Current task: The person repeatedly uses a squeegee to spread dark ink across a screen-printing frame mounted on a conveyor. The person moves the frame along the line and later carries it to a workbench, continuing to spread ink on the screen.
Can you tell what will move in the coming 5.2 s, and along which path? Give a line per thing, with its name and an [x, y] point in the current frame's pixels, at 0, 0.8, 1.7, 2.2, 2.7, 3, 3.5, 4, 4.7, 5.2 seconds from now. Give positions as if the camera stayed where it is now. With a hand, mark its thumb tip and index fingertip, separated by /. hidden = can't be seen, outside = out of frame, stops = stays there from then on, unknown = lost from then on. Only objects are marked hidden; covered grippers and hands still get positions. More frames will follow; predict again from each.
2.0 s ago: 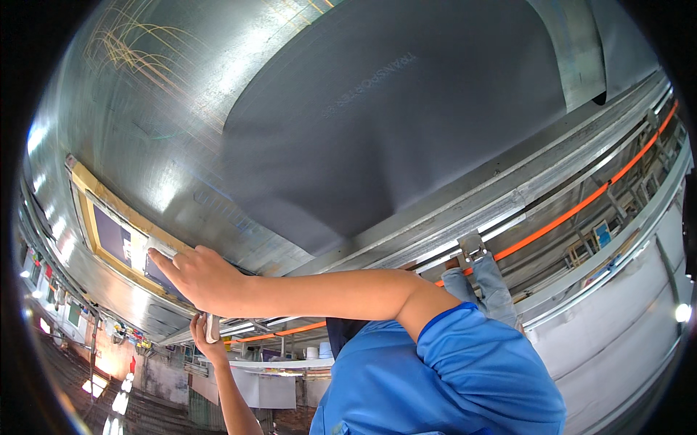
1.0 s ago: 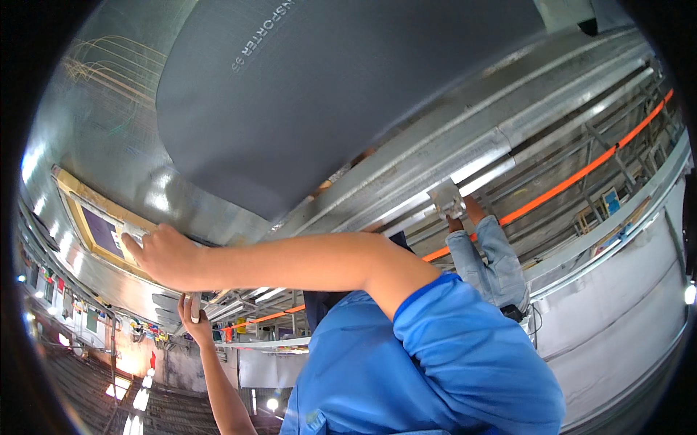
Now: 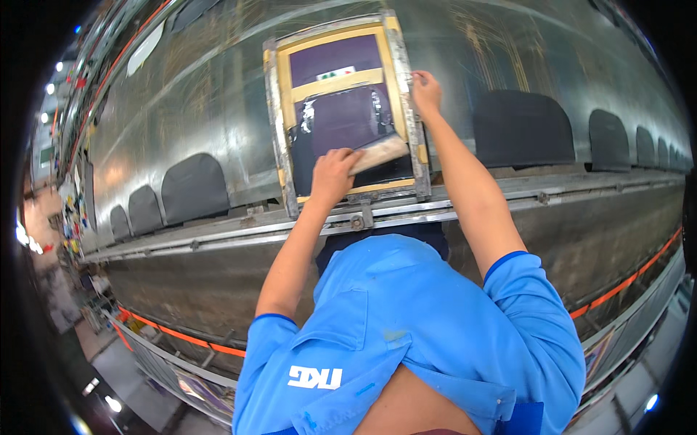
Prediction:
screen-printing frame with purple mesh and yellow tape: [342, 115] [342, 111] [339, 112] [339, 112] [339, 112] [349, 115] [267, 127] [216, 152] [206, 159] [206, 159]
wooden squeegee: [376, 154] [353, 143] [349, 115] [349, 116] [359, 163] [360, 166] [273, 184] [220, 198] [206, 161] [212, 188]
left hand: [346, 173]/[360, 153] [324, 156]/[335, 140] [324, 129]/[330, 115] [324, 129]/[330, 115] [329, 170]/[339, 158] [336, 176]/[343, 161] [262, 201]/[261, 181] [210, 216]/[209, 198] [196, 174]/[197, 161] [199, 195]/[201, 182]
right hand: [414, 73]/[413, 72] [403, 90]/[413, 78] [380, 123]/[370, 105] [380, 123]/[370, 106] [391, 166]/[383, 148] [420, 80]/[424, 75] [323, 78]/[325, 78] [251, 115]/[255, 113] [213, 154]/[214, 138] [229, 190]/[218, 176]

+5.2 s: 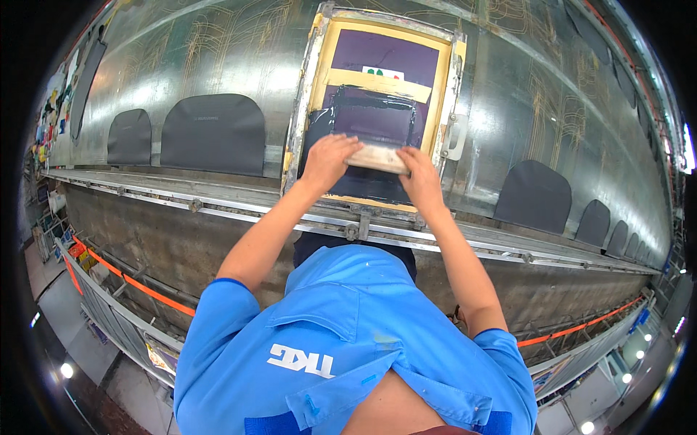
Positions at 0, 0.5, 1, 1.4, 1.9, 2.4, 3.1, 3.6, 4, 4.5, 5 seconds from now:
screen-printing frame with purple mesh and yellow tape: [375, 112] [375, 112] [375, 112] [375, 112] [375, 112] [373, 115] [242, 99] [239, 107] [219, 101] stops
wooden squeegee: [376, 158] [378, 166] [388, 102] [372, 174] [370, 177] [373, 175] [238, 158] [221, 182] [227, 105] [223, 140] [224, 147]
left hand: [340, 155]/[360, 141] [342, 161]/[360, 149] [354, 105]/[369, 92] [338, 169]/[356, 159] [340, 181]/[354, 166] [343, 180]/[358, 163] [221, 173]/[226, 152] [205, 186]/[211, 169] [208, 114]/[214, 100] [205, 143]/[211, 130] [205, 147]/[212, 136]
right hand: [403, 173]/[400, 149] [402, 181]/[400, 158] [411, 122]/[410, 101] [394, 189]/[394, 167] [453, 114]/[460, 108] [453, 110]/[454, 102] [320, 79]/[322, 77] [307, 83]/[312, 78] [233, 110]/[237, 87] [242, 149]/[234, 128] [243, 156]/[236, 135]

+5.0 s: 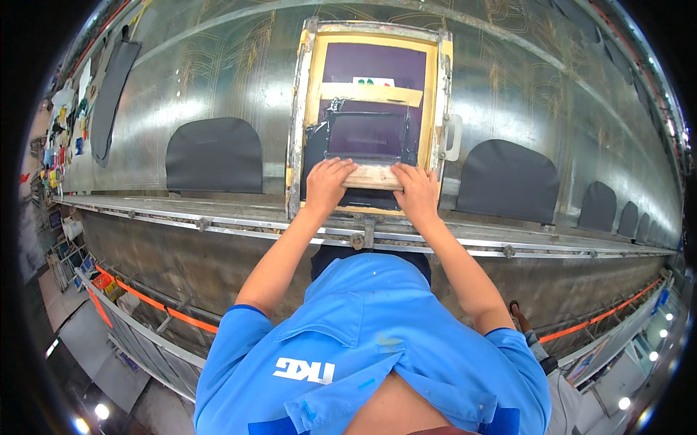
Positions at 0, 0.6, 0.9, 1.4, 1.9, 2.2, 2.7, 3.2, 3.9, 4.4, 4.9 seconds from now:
wooden squeegee: [372, 176] [371, 170] [371, 177] [369, 187] [368, 187] [361, 215] [379, 134] [376, 149] [377, 150] [382, 124] [375, 155]
left hand: [340, 174]/[354, 162] [342, 167]/[354, 158] [341, 182]/[353, 169] [340, 201]/[353, 179] [337, 203]/[352, 183] [330, 213]/[348, 198] [349, 137]/[363, 125] [344, 152]/[359, 139] [343, 155]/[359, 140] [348, 125]/[363, 113] [345, 154]/[359, 142]
right hand: [397, 187]/[394, 165] [395, 183]/[394, 163] [438, 135]/[451, 126] [457, 99]/[457, 97] [447, 115]/[447, 112] [445, 115]/[447, 112] [401, 151]/[404, 130] [401, 166]/[400, 143] [403, 167]/[401, 146] [404, 139]/[405, 119] [398, 170]/[398, 150]

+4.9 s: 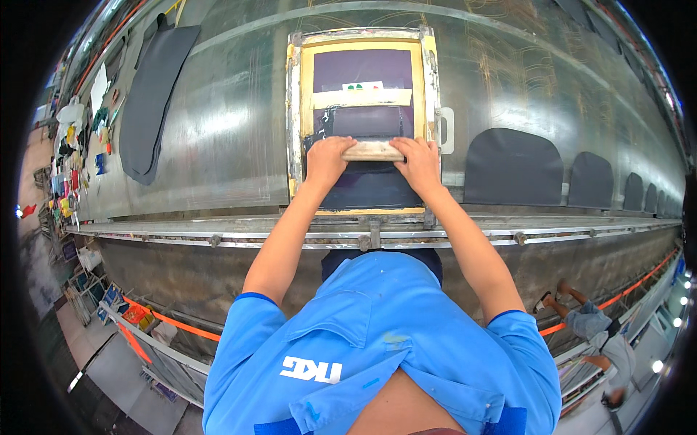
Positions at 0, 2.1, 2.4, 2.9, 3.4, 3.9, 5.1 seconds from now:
screen-printing frame with purple mesh and yellow tape: [364, 125] [357, 122] [358, 119] [362, 116] [352, 95] [156, 198] [131, 297]
wooden squeegee: [371, 151] [308, 158] [354, 139] [340, 180] [278, 151] [142, 261] [155, 319]
left hand: [342, 154]/[354, 140] [319, 179]/[303, 170] [353, 169]/[342, 147] [329, 198]/[322, 185] [264, 163]/[279, 157] [141, 275]/[151, 260] [154, 324]/[158, 320]
right hand: [396, 163]/[393, 143] [435, 102]/[437, 97] [435, 99]/[437, 94] [444, 105]/[445, 97] [472, 72]/[470, 59] [186, 141]/[189, 116] [116, 274]/[117, 274]

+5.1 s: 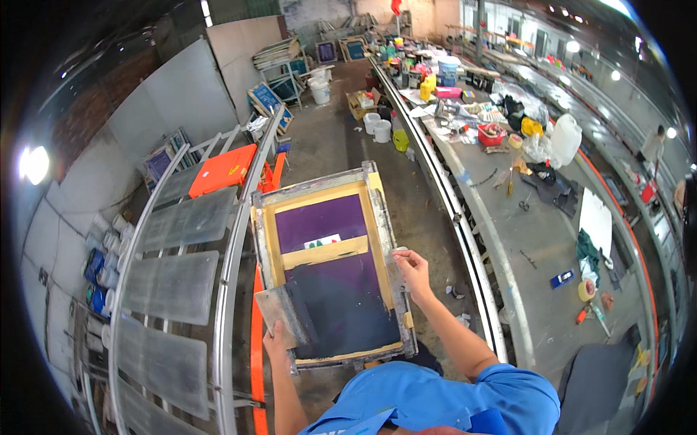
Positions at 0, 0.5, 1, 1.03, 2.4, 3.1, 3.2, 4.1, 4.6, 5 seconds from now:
screen-printing frame with purple mesh and yellow tape: [330, 270] [336, 193] [328, 157] [326, 153] [316, 99] [314, 86] [314, 85] [318, 74] [325, 68] [328, 65]
wooden squeegee: [284, 316] [293, 223] [299, 188] [298, 182] [297, 114] [296, 97] [296, 97] [303, 81] [311, 75] [315, 72]
left hand: [277, 322]/[281, 320] [287, 224]/[289, 230] [294, 185]/[294, 191] [293, 180]/[293, 186] [294, 111]/[293, 117] [294, 94]/[293, 101] [295, 93]/[293, 100] [301, 78]/[301, 83] [310, 72]/[309, 77] [314, 69]/[312, 75]
right hand: [396, 258]/[393, 256] [383, 187]/[381, 188] [358, 145]/[359, 149] [357, 142]/[357, 146] [334, 92]/[334, 94] [329, 82]/[328, 82] [329, 80]/[327, 80] [332, 72]/[331, 71] [336, 65]/[336, 65] [337, 62]/[337, 62]

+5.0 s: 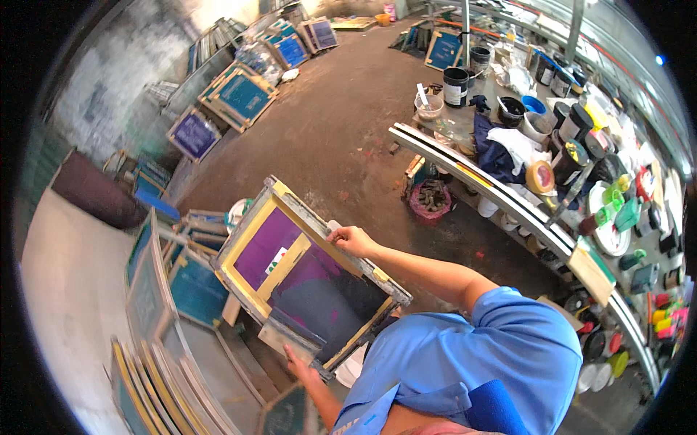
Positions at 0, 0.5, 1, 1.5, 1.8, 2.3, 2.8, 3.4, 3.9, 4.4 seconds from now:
screen-printing frame with purple mesh and yellow tape: [303, 278] [298, 186] [322, 130] [376, 103] [394, 109] [409, 115] [419, 125] [417, 123] [417, 125] [419, 129]
wooden squeegee: [290, 338] [257, 224] [281, 153] [349, 94] [371, 96] [394, 99] [407, 112] [407, 105] [406, 107] [417, 115]
left hand: [285, 345]/[289, 348] [251, 223]/[257, 229] [275, 149]/[278, 158] [343, 90]/[345, 99] [368, 91]/[369, 99] [391, 94]/[391, 101] [405, 107]/[404, 115] [400, 107]/[405, 105] [400, 109]/[405, 106] [410, 118]/[414, 116]
right hand: [337, 245]/[329, 241] [331, 168]/[331, 167] [351, 121]/[352, 120] [396, 116]/[398, 118] [408, 125]/[410, 127] [420, 135]/[423, 137] [403, 150]/[409, 157] [379, 154]/[392, 159] stops

